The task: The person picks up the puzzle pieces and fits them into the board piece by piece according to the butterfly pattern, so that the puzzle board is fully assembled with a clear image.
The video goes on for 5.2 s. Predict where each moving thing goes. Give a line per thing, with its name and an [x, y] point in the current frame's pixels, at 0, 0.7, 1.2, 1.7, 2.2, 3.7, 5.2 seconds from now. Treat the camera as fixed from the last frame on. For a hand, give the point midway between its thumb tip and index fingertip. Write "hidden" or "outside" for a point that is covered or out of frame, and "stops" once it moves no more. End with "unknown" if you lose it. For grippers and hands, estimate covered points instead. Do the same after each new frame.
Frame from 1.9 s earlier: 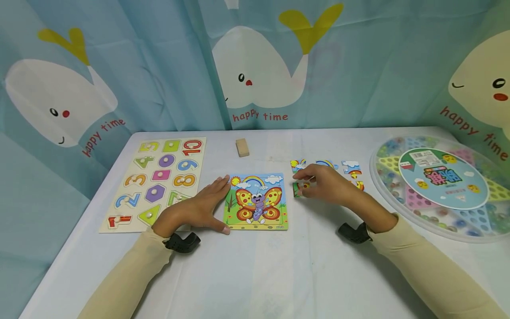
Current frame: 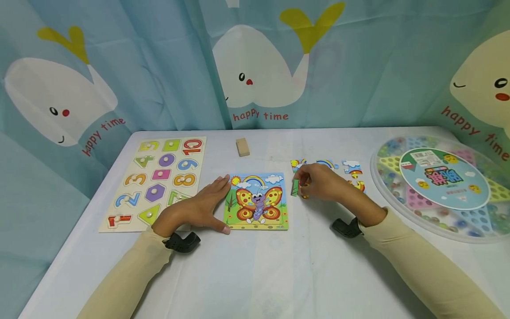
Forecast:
jigsaw piece with tree and butterfly wing: [300, 188] [299, 185] [295, 181] [288, 179] [281, 181] [251, 189] [235, 197]
right hand: [309, 187] [307, 182] [303, 176] [295, 176] [288, 176] [258, 183] [242, 193]

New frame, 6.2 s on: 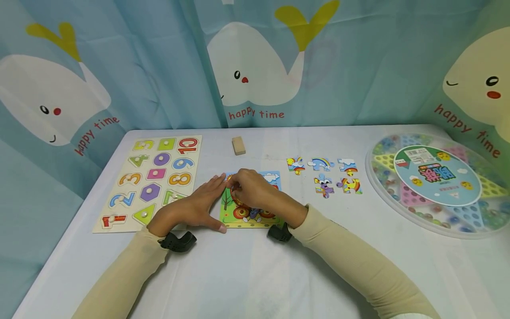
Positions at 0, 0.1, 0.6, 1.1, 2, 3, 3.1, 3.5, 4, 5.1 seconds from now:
right hand: [241, 191] [241, 191] [244, 188] [247, 185] [269, 175] [306, 170] [309, 170] [322, 170] [333, 176] [332, 182]

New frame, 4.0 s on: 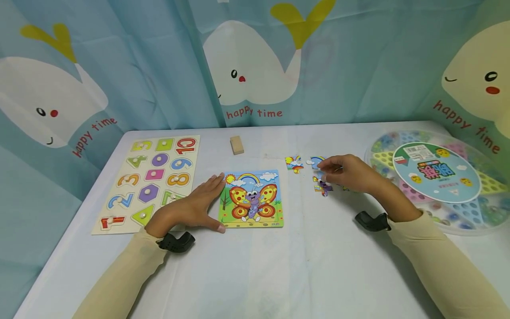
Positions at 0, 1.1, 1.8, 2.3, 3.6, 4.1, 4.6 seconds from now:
jigsaw piece with purple butterfly face: [322, 184] [322, 184] [323, 183] [321, 179] [305, 174] [285, 174] [275, 177]
right hand: [332, 174] [331, 181] [330, 181] [330, 171] [315, 166] [295, 165] [283, 169]

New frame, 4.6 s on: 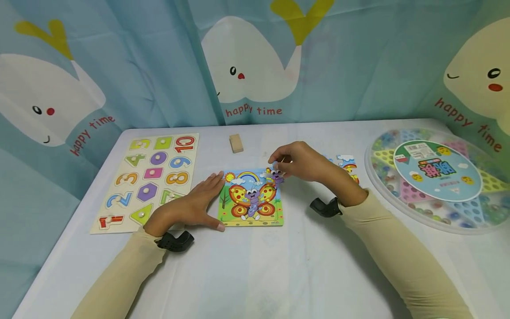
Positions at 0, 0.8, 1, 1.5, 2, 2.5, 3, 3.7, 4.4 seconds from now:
jigsaw piece with purple butterfly face: [275, 176] [258, 189] [255, 189] [251, 192] stops
right hand: [283, 167] [265, 177] [262, 179] [257, 181] [257, 184] [256, 185] [257, 185] [257, 183] [268, 180]

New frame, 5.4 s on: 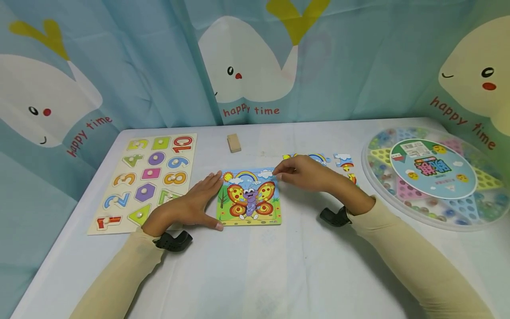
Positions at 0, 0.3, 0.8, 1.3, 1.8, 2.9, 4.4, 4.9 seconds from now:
jigsaw piece with yellow wing and purple tab: [351, 178] [351, 178] [351, 178] [351, 178] [351, 178] [344, 182] [341, 188] [337, 187]
right hand: [287, 176] [295, 175] [308, 170] [332, 168] [351, 168] [354, 174] [349, 190] [346, 187]

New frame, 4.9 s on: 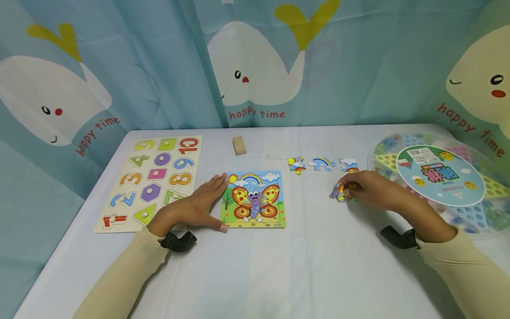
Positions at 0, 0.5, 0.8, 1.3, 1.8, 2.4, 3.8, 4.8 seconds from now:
jigsaw piece with yellow wing and purple tab: [343, 191] [342, 190] [336, 186] [321, 185] [311, 184] [301, 180] [269, 194] [270, 196]
right hand: [352, 191] [348, 188] [344, 184] [331, 182] [322, 181] [311, 177] [277, 191] [274, 193]

